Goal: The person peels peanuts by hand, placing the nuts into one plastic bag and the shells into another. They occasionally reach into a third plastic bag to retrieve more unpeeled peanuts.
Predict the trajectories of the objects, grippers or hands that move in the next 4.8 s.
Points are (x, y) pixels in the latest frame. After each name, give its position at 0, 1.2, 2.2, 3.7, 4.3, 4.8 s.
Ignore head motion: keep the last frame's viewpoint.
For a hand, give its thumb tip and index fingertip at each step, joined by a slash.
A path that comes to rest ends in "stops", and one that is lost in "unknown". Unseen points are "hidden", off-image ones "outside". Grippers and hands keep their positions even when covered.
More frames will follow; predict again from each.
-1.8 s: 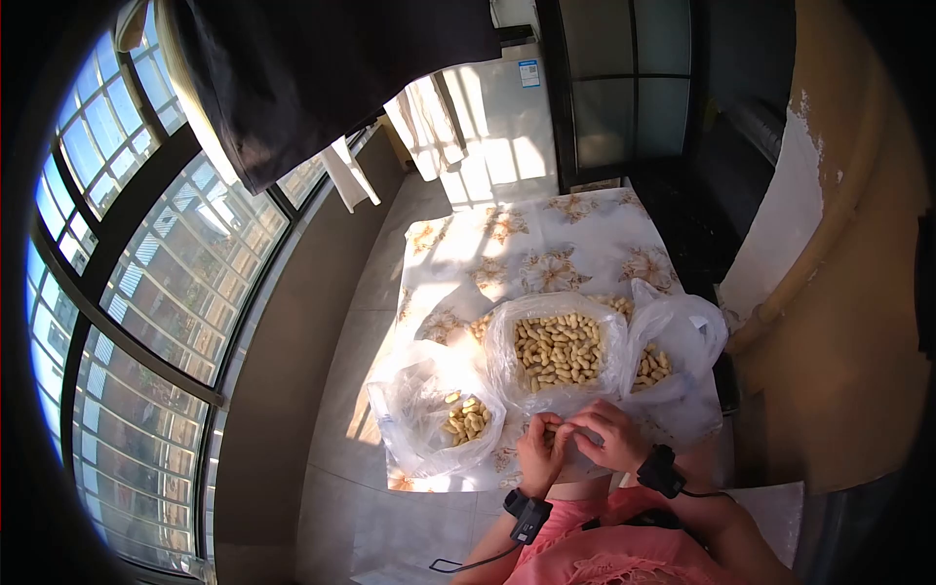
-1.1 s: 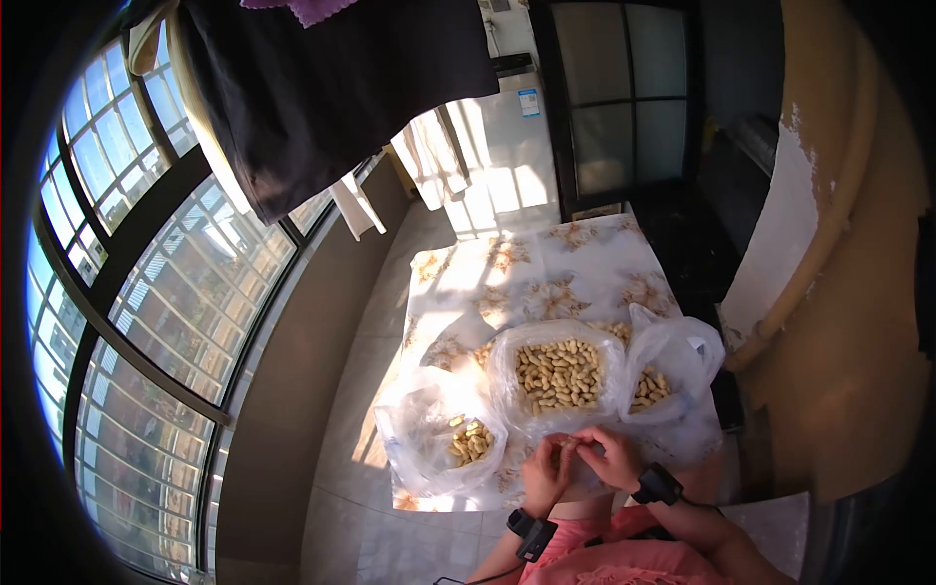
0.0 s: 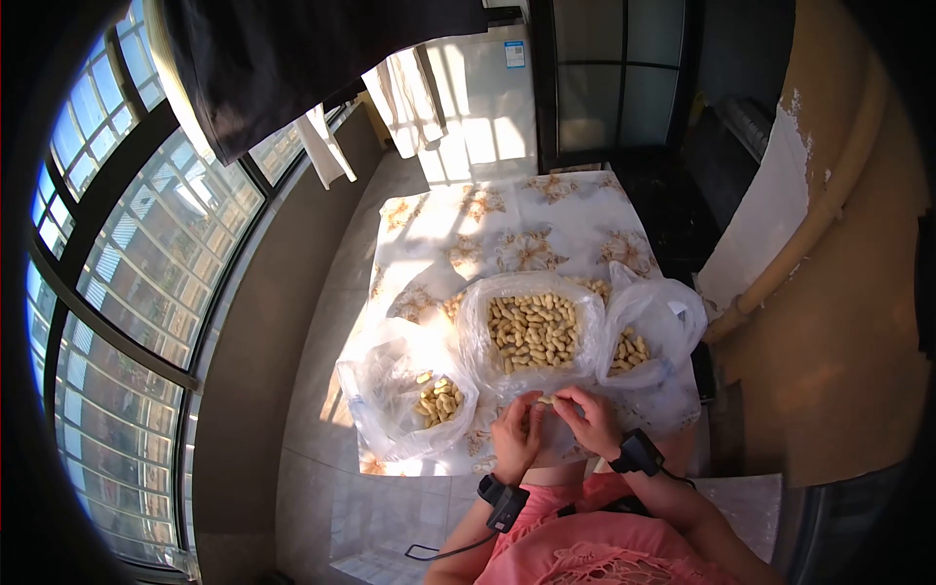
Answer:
peanut in shell: (546, 399) (547, 399) (506, 390) hidden hidden hidden
right hand: (557, 403)/(556, 399) (558, 402)/(556, 400) (512, 402)/(512, 385) (546, 423)/(545, 409) (543, 428)/(543, 415) (544, 422)/(538, 412)

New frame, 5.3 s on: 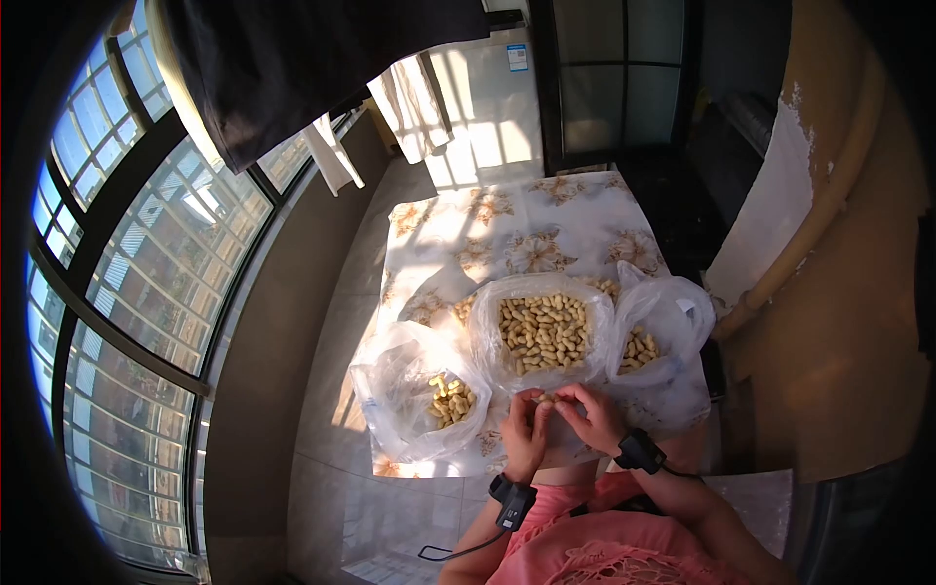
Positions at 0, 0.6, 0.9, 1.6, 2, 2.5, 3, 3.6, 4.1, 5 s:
peanut in shell: (547, 398) (551, 398) (551, 396) (555, 397) (558, 395) (623, 366) hidden hidden hidden hidden
right hand: (559, 405)/(559, 395) (564, 400)/(562, 397) (562, 401)/(562, 395) (560, 406)/(567, 395) (560, 406)/(568, 395) (624, 375)/(634, 366) (623, 382)/(625, 356) (625, 367)/(630, 345) (545, 433)/(543, 417) (559, 412)/(562, 401)

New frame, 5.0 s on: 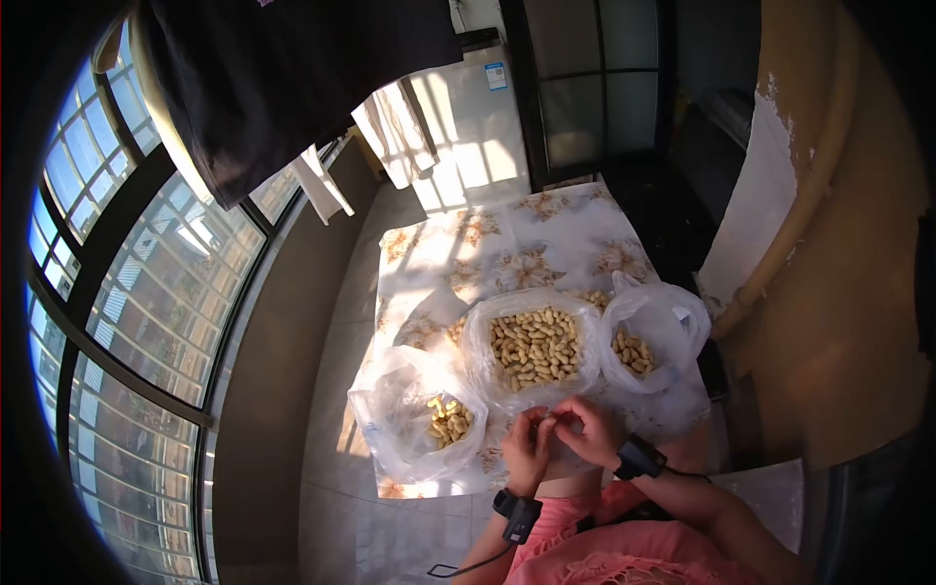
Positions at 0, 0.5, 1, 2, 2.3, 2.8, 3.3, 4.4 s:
peanut in shell: (551, 417) (554, 415) (557, 419) (563, 416) (556, 419) (560, 419) (519, 414) hidden
right hand: (556, 425)/(558, 413) (559, 422)/(558, 411) (555, 427)/(556, 414) (555, 424)/(562, 415) (554, 426)/(559, 416) (559, 425)/(560, 415) (520, 423)/(519, 409) (548, 451)/(545, 440)

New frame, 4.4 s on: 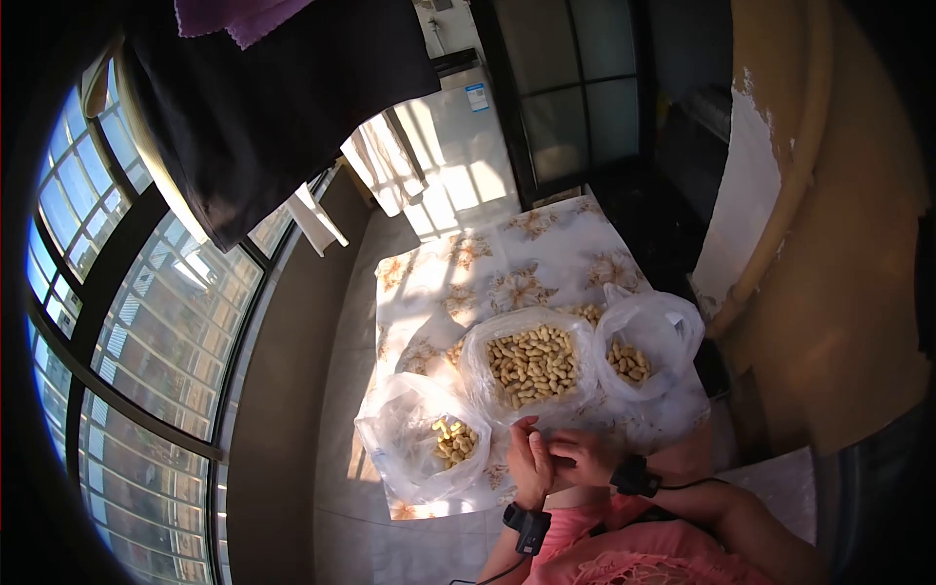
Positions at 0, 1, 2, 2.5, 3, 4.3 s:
right hand: (552, 463)/(547, 454) (560, 437)/(564, 425) (563, 434)/(560, 427) (569, 435)/(570, 423) (633, 381)/(637, 366) (569, 434)/(571, 427)

